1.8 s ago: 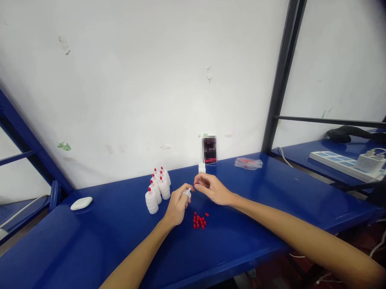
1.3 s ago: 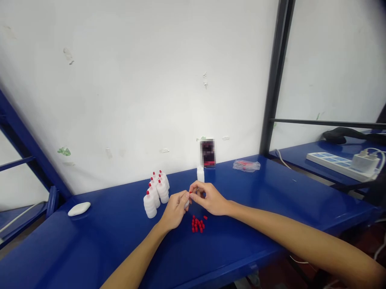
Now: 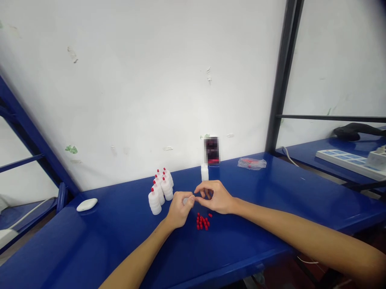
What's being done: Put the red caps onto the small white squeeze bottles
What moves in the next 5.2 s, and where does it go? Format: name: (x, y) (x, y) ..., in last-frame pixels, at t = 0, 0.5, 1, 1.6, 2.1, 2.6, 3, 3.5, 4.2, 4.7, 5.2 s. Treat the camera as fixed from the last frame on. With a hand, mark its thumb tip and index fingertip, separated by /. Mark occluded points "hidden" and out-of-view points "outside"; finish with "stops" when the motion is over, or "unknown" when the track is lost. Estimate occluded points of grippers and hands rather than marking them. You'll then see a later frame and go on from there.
white squeeze bottle top: (187, 201) (189, 198) (184, 184) (192, 188) (178, 212) (180, 200) (180, 200) (170, 202) (170, 196) stops
white squeeze bottle top: hidden hidden (188, 191) (199, 190) (208, 183) (208, 187) (196, 193) (199, 193) (202, 192) (203, 193) (200, 196)
small red cap: (192, 194) (185, 186) (179, 178) (191, 184) (183, 206) (179, 195) (179, 195) (169, 196) (169, 191) stops
small red cap: hidden hidden hidden hidden hidden hidden hidden hidden hidden (201, 209) (193, 190)
left hand: (195, 195)/(190, 210) (197, 192)/(197, 204) (185, 180)/(188, 181) (196, 189)/(194, 180) (183, 213)/(178, 211) (174, 211)/(169, 218) (157, 207)/(141, 223) (166, 208)/(155, 213) (188, 223)/(188, 217) (202, 211)/(202, 211) (195, 191)/(195, 189)
right hand: (196, 199)/(195, 195) (197, 201)/(191, 196) (189, 197)/(191, 190) (195, 197)/(188, 189) (201, 184)/(205, 189) (199, 185)/(198, 192) (192, 194)/(189, 192) (175, 201)/(178, 199) (195, 195)/(203, 198) (196, 185)/(203, 199) (192, 189)/(201, 202)

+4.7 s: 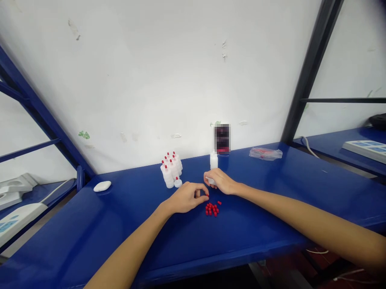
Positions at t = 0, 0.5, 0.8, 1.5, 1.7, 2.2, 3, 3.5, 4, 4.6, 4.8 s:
white squeeze bottle top: (211, 181) (207, 184) (205, 184) (183, 174) (178, 176) (178, 177) stops
small red cap: (208, 196) (200, 177) (201, 181) (180, 172) (175, 170) hidden hidden (176, 175) stops
small red cap: hidden hidden hidden hidden hidden (218, 202) (216, 202) (197, 180) hidden hidden hidden
left hand: (209, 198)/(209, 198) (202, 179)/(202, 177) (205, 182)/(204, 180) (181, 173)/(180, 171) (176, 174)/(175, 172) (175, 175)/(175, 174) (190, 179)/(191, 180) (199, 184)/(201, 179) (201, 187)/(203, 185) (202, 190)/(204, 189) (201, 192)/(205, 189)
right hand: (203, 173)/(210, 187) (200, 177)/(208, 190) (200, 179)/(208, 190) (201, 178)/(202, 181) (202, 179)/(202, 183) (203, 179)/(203, 184) (218, 206)/(216, 202) (199, 180)/(200, 184) (200, 184)/(206, 192) (203, 187)/(200, 190) (203, 189)/(199, 188)

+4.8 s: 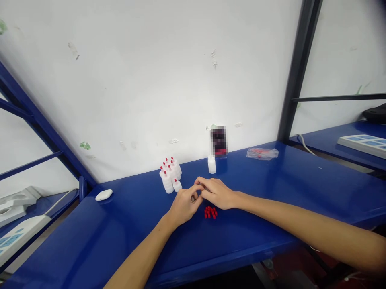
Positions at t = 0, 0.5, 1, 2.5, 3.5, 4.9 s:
white squeeze bottle top: hidden (170, 175) (174, 179) stops
small red cap: hidden (167, 171) hidden (175, 177) stops
small red cap: hidden hidden hidden hidden (209, 208) (198, 187)
left hand: (201, 196)/(205, 192) (174, 173)/(174, 172) (173, 178)/(173, 175) (207, 207)/(215, 207) (209, 209)/(213, 209) (200, 192)/(201, 191)
right hand: (202, 192)/(199, 191) (197, 186)/(201, 187) (205, 187)/(199, 186) (207, 181)/(202, 180) (207, 181)/(202, 182) (200, 190)/(201, 193)

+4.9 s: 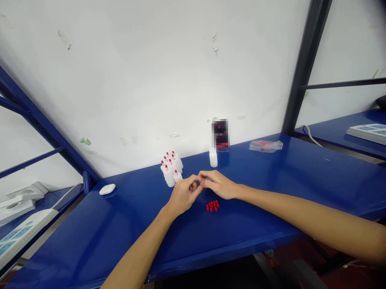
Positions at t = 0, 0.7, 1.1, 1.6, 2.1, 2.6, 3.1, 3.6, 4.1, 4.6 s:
white squeeze bottle top: hidden hidden (187, 170) (175, 171) stops
white squeeze bottle top: (213, 153) (213, 153) (213, 153) (213, 153) (213, 153) (211, 160) (210, 164) (211, 168) (207, 172) (206, 173)
white squeeze bottle top: hidden hidden hidden (213, 158) (213, 158) (212, 166) (211, 169) (214, 173) hidden hidden
stack of white bottle tops: hidden hidden hidden (214, 162) (214, 163) (213, 170) (212, 175) (216, 177) hidden hidden
small red cap: (200, 181) (188, 172) (181, 167) hidden hidden hidden (175, 168) stops
small red cap: hidden hidden hidden hidden hidden hidden (208, 207) (208, 204) (209, 200) (201, 178)
left hand: (202, 186)/(203, 184) (202, 186)/(206, 183) (183, 170)/(183, 170) (175, 169)/(173, 165) (175, 168)/(173, 166) (175, 169)/(174, 165) (206, 208)/(208, 206) (207, 208)/(207, 206) (207, 204)/(207, 203) (201, 181)/(201, 181)
right hand: (202, 183)/(202, 186) (203, 184)/(196, 188) (208, 172)/(203, 167) (215, 147)/(216, 147) (212, 149)/(214, 146) (210, 156)/(209, 154) (208, 164)/(206, 164) (206, 170)/(206, 173) (202, 177)/(199, 174) (202, 175)/(203, 179)

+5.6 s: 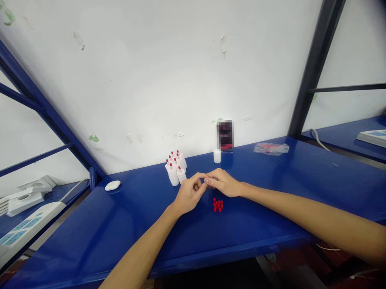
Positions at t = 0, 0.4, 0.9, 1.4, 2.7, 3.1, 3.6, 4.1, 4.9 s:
white squeeze bottle top: (203, 174) (200, 173) (178, 168) (179, 168) stops
white squeeze bottle top: hidden hidden (215, 175) hidden hidden hidden (202, 187) (179, 189) (178, 190)
small red cap: (197, 173) (194, 171) hidden hidden (180, 165) stops
small red cap: hidden hidden hidden hidden (205, 179) (207, 177) (198, 181) (176, 185) (177, 184)
left hand: (208, 183)/(210, 180) (195, 172)/(195, 172) (177, 167)/(175, 163) (178, 167)/(177, 164) (205, 181)/(209, 180) (208, 185)/(210, 182) (199, 185)/(200, 185) (178, 189)/(170, 195) (212, 208)/(217, 205)
right hand: (203, 179)/(213, 189) (207, 171)/(205, 179) (202, 181)/(212, 182) (210, 170)/(212, 178) (204, 179)/(212, 186) (204, 181)/(209, 188) (205, 176)/(206, 182) (205, 180)/(208, 185) (207, 175)/(208, 183)

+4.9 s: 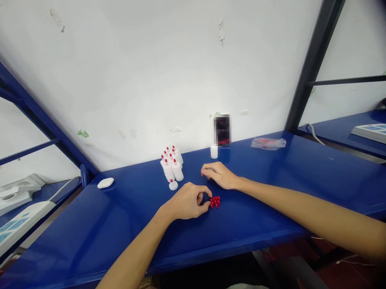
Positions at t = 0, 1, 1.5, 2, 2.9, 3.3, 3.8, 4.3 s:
white squeeze bottle top: hidden hidden (185, 180) (171, 180) stops
stack of white bottle tops: hidden hidden hidden (217, 171) (210, 171) (208, 176) hidden hidden
small red cap: (211, 200) (202, 178) (182, 174) (169, 174) (170, 178) stops
small red cap: hidden hidden hidden hidden (216, 198) (203, 174) hidden hidden
left hand: (207, 204)/(212, 201) (205, 182)/(206, 181) (184, 177)/(183, 176) (171, 176)/(167, 179) (214, 201)/(218, 199) (202, 179)/(203, 176) (203, 181)/(207, 177) (206, 182)/(209, 179)
right hand: (203, 171)/(204, 179) (201, 178)/(204, 186) (200, 172)/(200, 179) (211, 165)/(207, 161) (200, 169)/(209, 180) (202, 180)/(209, 183) (201, 177)/(207, 188) (202, 178)/(204, 185)

